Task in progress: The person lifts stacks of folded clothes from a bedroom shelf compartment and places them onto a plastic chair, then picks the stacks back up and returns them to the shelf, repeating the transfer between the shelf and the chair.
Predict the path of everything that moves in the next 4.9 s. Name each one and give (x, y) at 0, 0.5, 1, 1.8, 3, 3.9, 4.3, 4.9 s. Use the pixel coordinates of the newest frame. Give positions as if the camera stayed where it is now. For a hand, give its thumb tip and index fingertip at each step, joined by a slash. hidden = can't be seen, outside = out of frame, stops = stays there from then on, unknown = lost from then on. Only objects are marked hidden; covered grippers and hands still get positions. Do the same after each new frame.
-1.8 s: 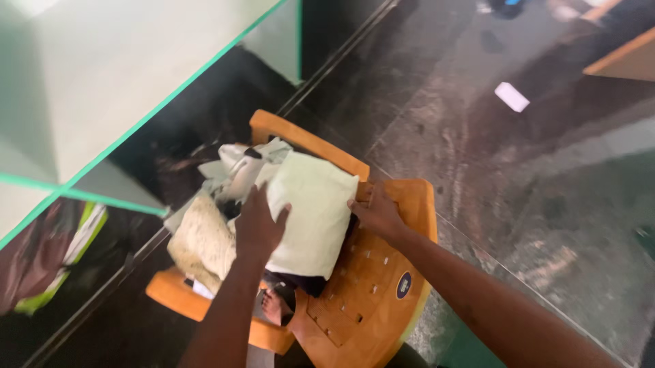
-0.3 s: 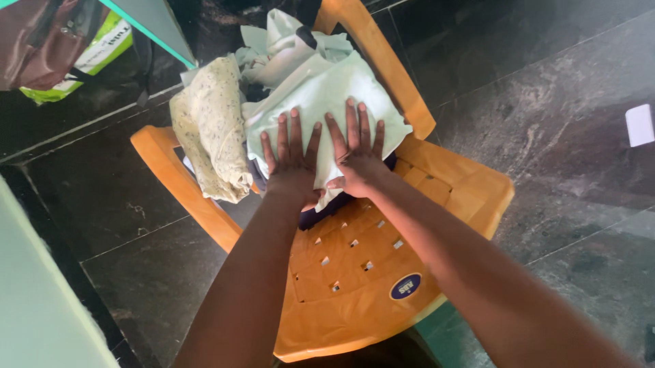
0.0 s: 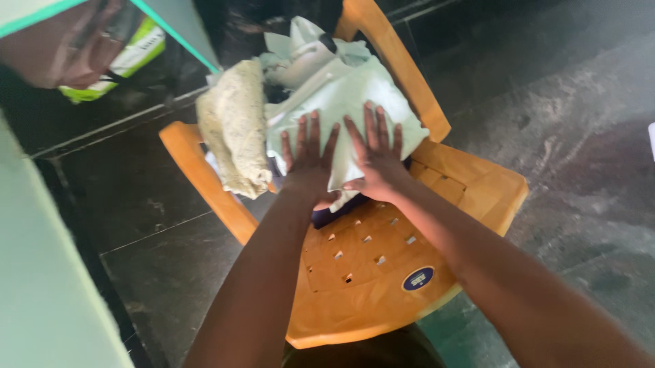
left hand: (337, 200)/(334, 128) (323, 209)/(311, 165) (262, 214)/(238, 174) (5, 282)/outside unknown
right hand: (347, 190)/(348, 120) (354, 172)/(359, 125) (365, 157)/(368, 124) (207, 185)/(166, 160) unknown

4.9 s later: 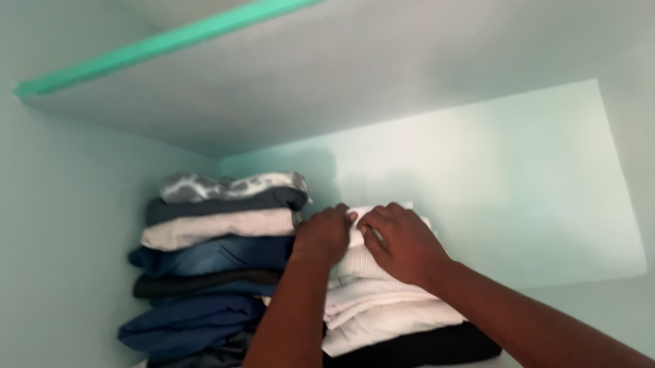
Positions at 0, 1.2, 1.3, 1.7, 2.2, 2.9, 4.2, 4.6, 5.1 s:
folded lavender-white garment: (374, 211) (365, 219) (368, 220) (368, 220) (360, 215) (371, 203) (368, 230) (398, 230) (456, 250)
left hand: (349, 216)/(343, 218) (330, 231)/(333, 221) (335, 231)/(336, 221) (346, 241)/(347, 234) (342, 240)/(339, 228) (350, 227)/(342, 213) (398, 243)/(377, 217) (441, 254)/(417, 221) (477, 306)/(447, 257)
right hand: (363, 232)/(363, 229) (386, 236)/(382, 208) (384, 234)/(383, 209) (387, 232)/(392, 210) (384, 232)/(384, 197) (369, 235)/(360, 188) (430, 236)/(408, 230) (446, 224)/(458, 221) (532, 236)/(543, 211)

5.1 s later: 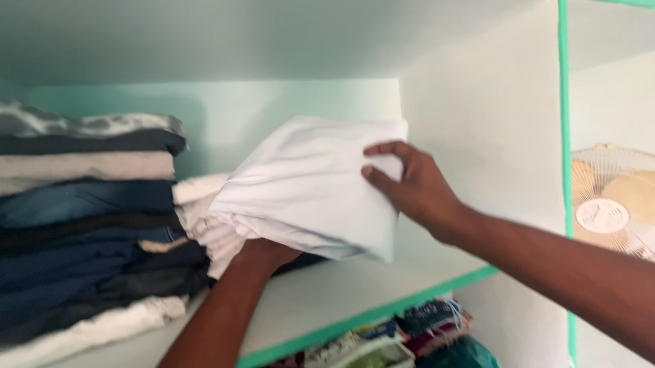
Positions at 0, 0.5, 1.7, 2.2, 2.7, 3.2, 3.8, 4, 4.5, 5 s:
folded lavender-white garment: (317, 187) (338, 221) (606, 336) outside outside outside outside outside outside outside
left hand: (326, 227)/(306, 197) (352, 235)/(341, 223) (548, 308)/(459, 286) outside/(628, 311) outside outside outside outside outside outside
right hand: (363, 172)/(369, 159) (409, 192)/(417, 144) (625, 284)/(589, 247) outside outside outside outside outside outside outside

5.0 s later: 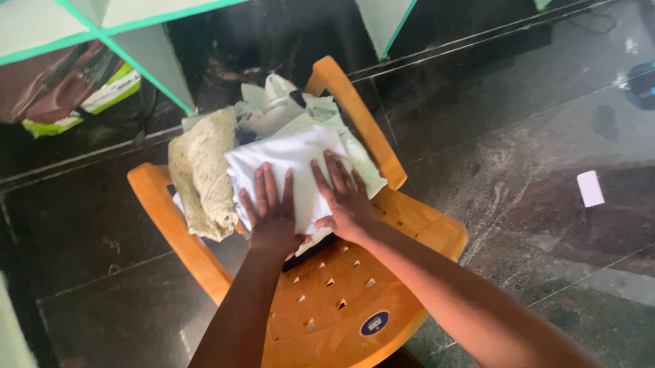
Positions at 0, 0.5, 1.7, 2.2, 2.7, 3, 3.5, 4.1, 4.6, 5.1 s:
left hand: (312, 243)/(286, 173) (316, 232)/(287, 173) (153, 171)/(144, 126) outside outside outside outside unknown
right hand: (317, 226)/(316, 162) (320, 222)/(316, 169) (281, 184)/(266, 149) (167, 141)/(129, 104) outside outside outside unknown

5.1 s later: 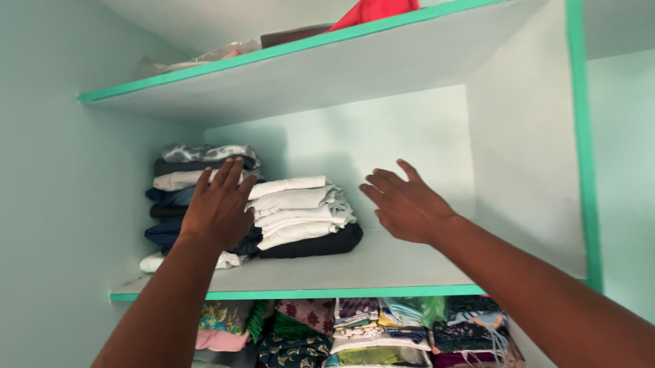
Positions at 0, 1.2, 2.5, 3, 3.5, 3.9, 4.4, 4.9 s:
folded cream-white garment: (289, 186) (300, 182) (324, 178) (314, 155) (266, 192) (300, 178) (377, 216) (345, 260)
left hand: (251, 211)/(249, 177) (304, 186)/(311, 177) (298, 231)/(308, 177) (292, 163)/(301, 148) (264, 174)/(286, 170) (294, 160)/(304, 155) (313, 202)/(319, 203) (307, 243)/(296, 240)
right hand: (381, 215)/(365, 187) (298, 200)/(300, 188) (329, 199)/(328, 193) (310, 180)/(307, 158) (269, 204)/(269, 169) (308, 155)/(292, 156) (390, 193)/(379, 200) (375, 244)/(388, 242)

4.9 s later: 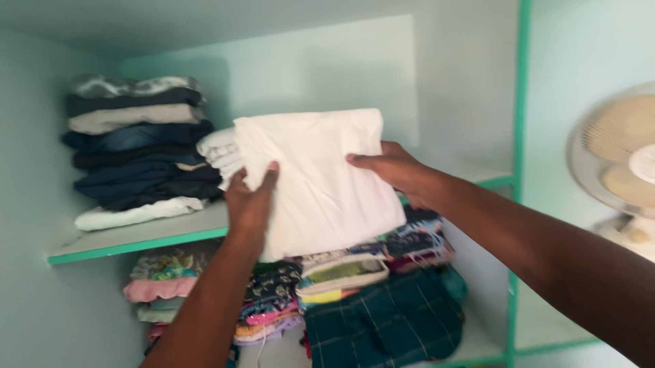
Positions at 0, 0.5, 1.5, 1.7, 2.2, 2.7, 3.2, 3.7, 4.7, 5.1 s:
folded cream-white garment: (317, 182) (361, 252) outside outside outside outside outside outside stops
left hand: (278, 170)/(261, 171) (317, 242)/(297, 234) outside outside outside outside outside outside outside outside
right hand: (348, 161)/(355, 162) (403, 238)/(410, 217) outside outside outside outside outside outside outside outside

